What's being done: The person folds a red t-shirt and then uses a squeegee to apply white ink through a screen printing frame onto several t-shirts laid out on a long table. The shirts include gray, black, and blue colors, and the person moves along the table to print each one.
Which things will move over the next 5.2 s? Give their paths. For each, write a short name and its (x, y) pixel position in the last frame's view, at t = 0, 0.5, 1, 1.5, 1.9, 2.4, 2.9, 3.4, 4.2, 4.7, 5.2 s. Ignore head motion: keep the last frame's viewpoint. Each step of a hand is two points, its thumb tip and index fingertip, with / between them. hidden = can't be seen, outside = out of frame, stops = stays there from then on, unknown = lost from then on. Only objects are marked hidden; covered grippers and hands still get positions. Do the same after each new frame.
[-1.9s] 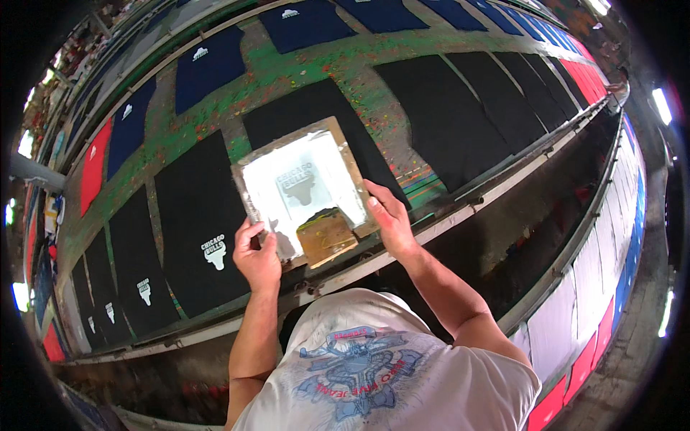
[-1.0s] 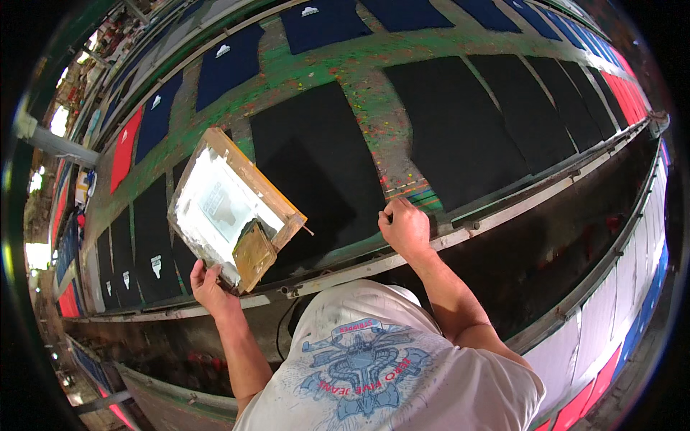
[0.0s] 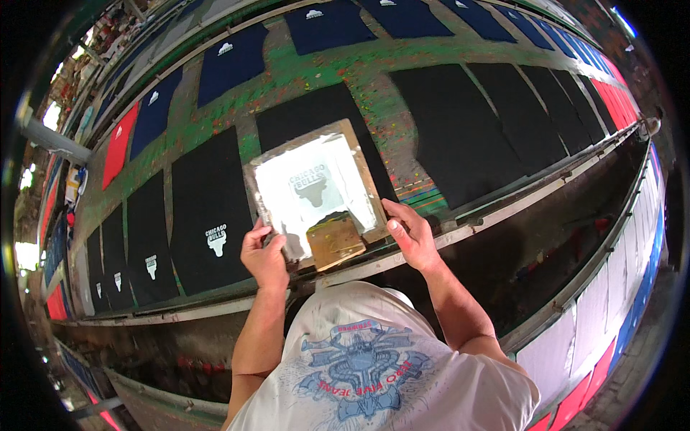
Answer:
wooden screen printing frame: (316, 194) (339, 200) (338, 202) (345, 203) (346, 205) (347, 203) (341, 203) (341, 208) (348, 211) (339, 185) (443, 149)
wooden squeegee: (335, 242) (354, 242) (356, 241) (356, 233) (354, 226) (337, 177) (353, 232) (358, 240) (364, 247) (359, 229) (465, 184)
left hand: (280, 239)/(267, 230) (301, 236)/(294, 229) (304, 237)/(295, 217) (305, 231)/(305, 214) (308, 231)/(307, 217) (306, 232)/(302, 216) (299, 232)/(297, 219) (306, 234)/(296, 219) (315, 243)/(302, 230) (297, 231)/(281, 216) (402, 188)/(398, 171)
right hand: (387, 225)/(385, 202) (393, 237)/(396, 210) (377, 256)/(369, 234) (377, 236)/(357, 229) (369, 235)/(349, 224) (348, 184)/(330, 178) (359, 245)/(346, 235) (343, 206)/(333, 181) (314, 135)/(329, 145) (411, 191)/(401, 183) (496, 174)/(486, 165)

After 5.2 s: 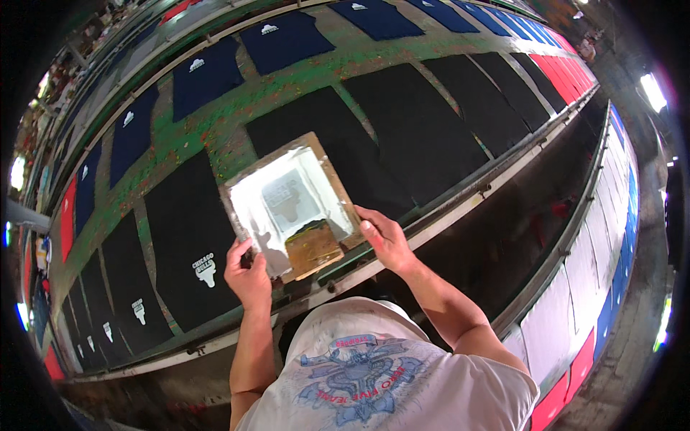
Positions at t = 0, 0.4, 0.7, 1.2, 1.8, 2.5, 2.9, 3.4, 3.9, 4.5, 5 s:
wooden screen printing frame: (293, 207) (344, 197) (345, 201) (348, 200) (354, 198) (354, 201) (357, 197) (351, 200) (353, 200) stops
wooden squeegee: (313, 249) (371, 230) (373, 231) (375, 231) (371, 213) (353, 169) (341, 184) (380, 219) (353, 192) (374, 228) (370, 218)
left hand: (259, 255)/(250, 241) (313, 241)/(312, 232) (314, 243)/(313, 234) (317, 241)/(316, 234) (328, 237)/(318, 217) (332, 235)/(326, 218) (327, 232)/(321, 219) (317, 235)/(312, 222) (320, 234)/(313, 222) (321, 232)/(306, 216) (321, 231)/(309, 214)
right hand: (360, 225)/(354, 210) (405, 207)/(398, 195) (403, 214)/(398, 202) (405, 213)/(401, 198) (392, 215)/(380, 206) (361, 177)/(358, 167) (358, 176)/(342, 179) (391, 211)/(374, 212) (367, 195)/(346, 195) (392, 243)/(372, 231) (394, 224)/(371, 215)

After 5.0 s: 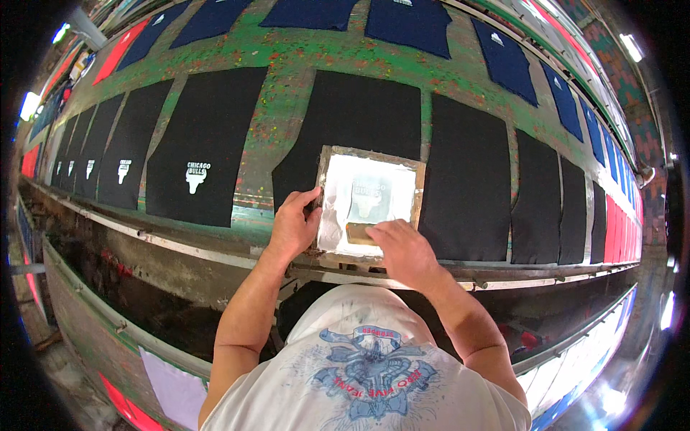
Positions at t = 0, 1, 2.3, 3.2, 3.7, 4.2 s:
wooden screen printing frame: (369, 206) (363, 210) (364, 207) (461, 221) (465, 220) (472, 223)
wooden squeegee: (367, 234) (358, 249) (357, 258) (456, 258) (460, 257) (475, 251)
left hand: (317, 213)/(317, 191) (316, 212)/(308, 183) (313, 220)/(306, 193) (421, 232)/(417, 206) (423, 230)/(416, 205) (438, 234)/(442, 213)
right hand: (382, 254)/(369, 232) (368, 272)/(358, 252) (412, 242)/(407, 234) (490, 256)/(489, 241) (493, 259)/(497, 242) (484, 264)/(479, 250)

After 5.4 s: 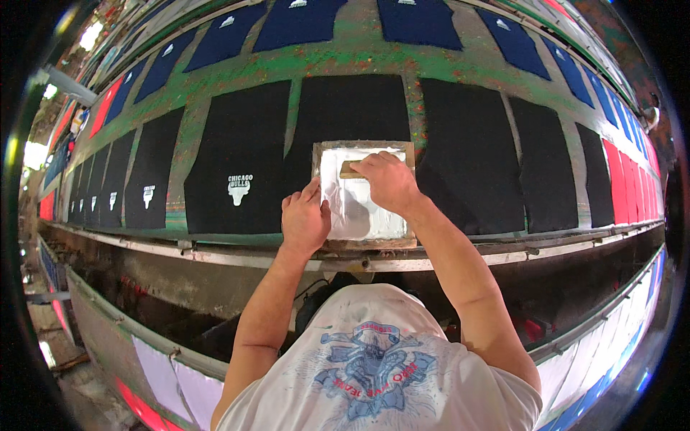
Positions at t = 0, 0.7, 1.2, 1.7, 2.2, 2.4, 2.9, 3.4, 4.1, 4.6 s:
wooden screen printing frame: (363, 195) (355, 195) (353, 189) (356, 200) (360, 197) (358, 193) (379, 170) (475, 190) (480, 196) (467, 192)
wooden squeegee: (360, 169) (356, 234) (364, 235) (364, 235) (366, 237) (364, 234) (396, 225) (495, 231) (505, 232) (502, 227)
left hand: (324, 205)/(318, 189) (312, 200)/(310, 187) (307, 202)/(306, 186) (313, 209)/(307, 187) (318, 213)/(308, 192) (315, 208)/(303, 186) (318, 199)/(301, 174) (432, 203)/(421, 178) (434, 206)/(423, 181) (437, 205)/(426, 181)
right hand: (372, 179)/(356, 167) (356, 257)/(351, 234) (351, 188)/(355, 163) (335, 142)/(356, 145) (339, 121)/(361, 133) (363, 106)/(373, 103) (436, 223)/(439, 193) (513, 222)/(508, 205) (513, 231)/(516, 211) (491, 243)/(485, 226)

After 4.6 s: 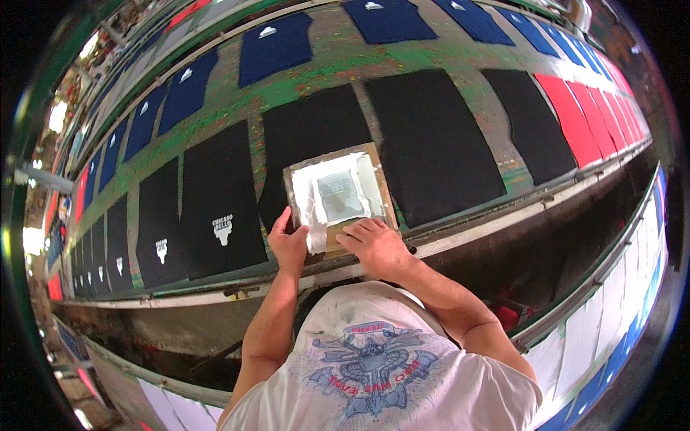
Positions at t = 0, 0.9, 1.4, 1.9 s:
wooden squeegee: (346, 236) (340, 203) (333, 179) (345, 234)
left hand: (305, 226)/(289, 207) (307, 220)/(305, 213) (306, 221)/(303, 217) (303, 219)/(299, 219)
right hand: (359, 252)/(342, 237) (359, 214)/(341, 201) (350, 184)/(326, 178) (354, 244)/(340, 231)

